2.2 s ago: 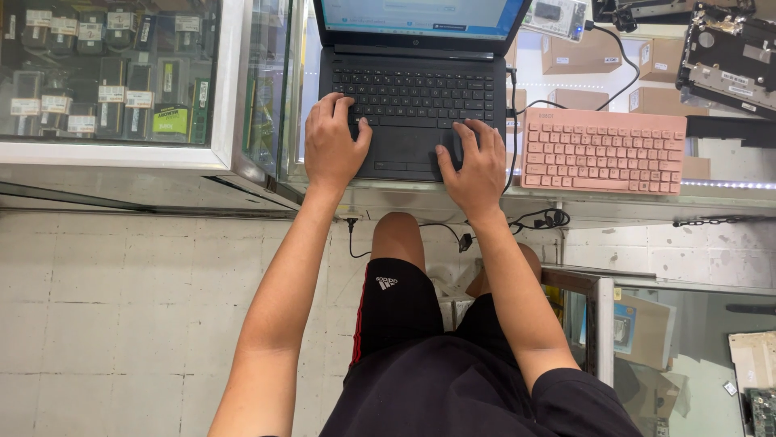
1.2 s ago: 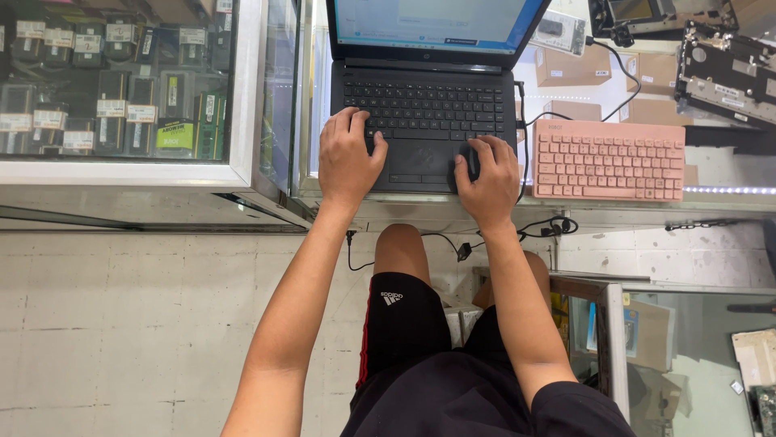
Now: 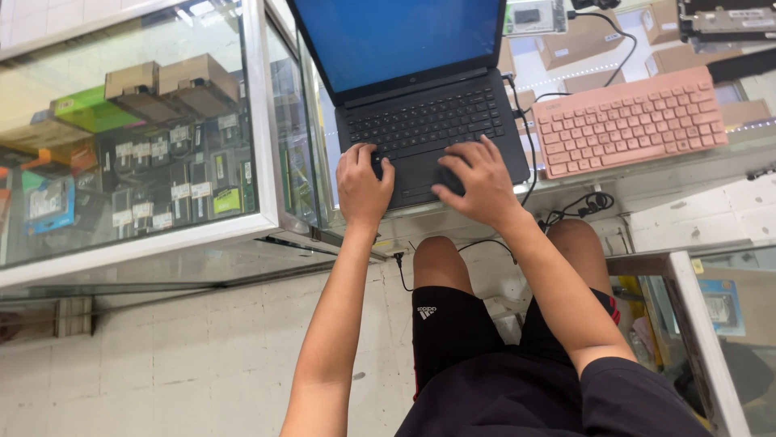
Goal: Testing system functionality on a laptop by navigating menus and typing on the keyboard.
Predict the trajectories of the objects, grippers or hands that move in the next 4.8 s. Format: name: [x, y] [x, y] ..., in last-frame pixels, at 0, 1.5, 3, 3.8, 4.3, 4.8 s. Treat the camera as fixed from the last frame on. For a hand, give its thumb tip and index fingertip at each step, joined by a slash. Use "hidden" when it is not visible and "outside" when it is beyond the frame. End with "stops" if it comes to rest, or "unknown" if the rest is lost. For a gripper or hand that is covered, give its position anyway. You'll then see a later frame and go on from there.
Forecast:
right hand: [434, 186]/[440, 161] [424, 200]/[421, 178] [429, 202]/[428, 181] stops

